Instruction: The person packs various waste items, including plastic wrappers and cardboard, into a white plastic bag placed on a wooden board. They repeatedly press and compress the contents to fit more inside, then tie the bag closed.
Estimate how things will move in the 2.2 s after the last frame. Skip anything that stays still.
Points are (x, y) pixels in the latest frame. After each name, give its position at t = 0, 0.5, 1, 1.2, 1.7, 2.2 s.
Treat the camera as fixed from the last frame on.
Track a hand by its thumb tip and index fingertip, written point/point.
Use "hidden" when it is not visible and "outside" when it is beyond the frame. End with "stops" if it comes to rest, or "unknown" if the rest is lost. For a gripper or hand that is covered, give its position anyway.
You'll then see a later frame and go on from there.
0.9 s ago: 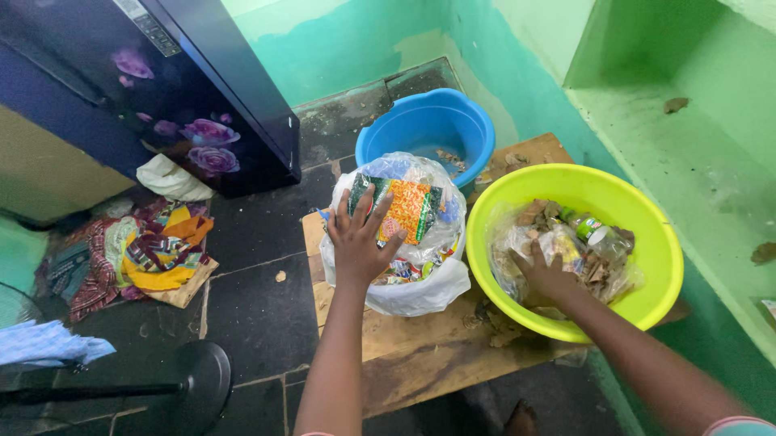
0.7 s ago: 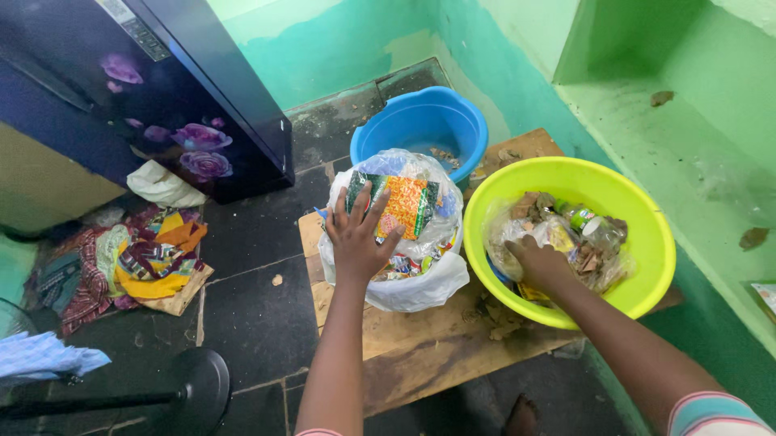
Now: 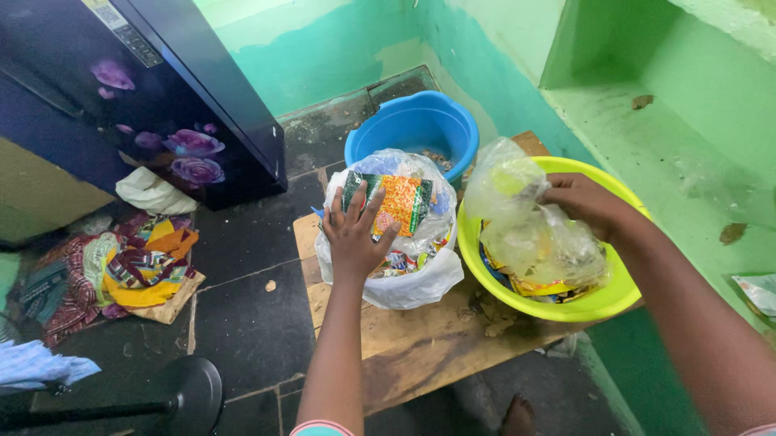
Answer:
clear crumpled plastic bag: (529, 222) (512, 152) (388, 213) (382, 216) (375, 223) (381, 226)
left hand: (398, 225)/(382, 192) (399, 225)/(383, 191) (390, 227)/(376, 201) (388, 224)/(376, 199) (378, 219)/(370, 198) (353, 210)/(349, 183)
right hand: (542, 201)/(531, 199) (563, 154)/(540, 128) (442, 194)/(445, 169) (425, 203)/(425, 152) (400, 258)/(368, 178) (397, 245)/(381, 178)

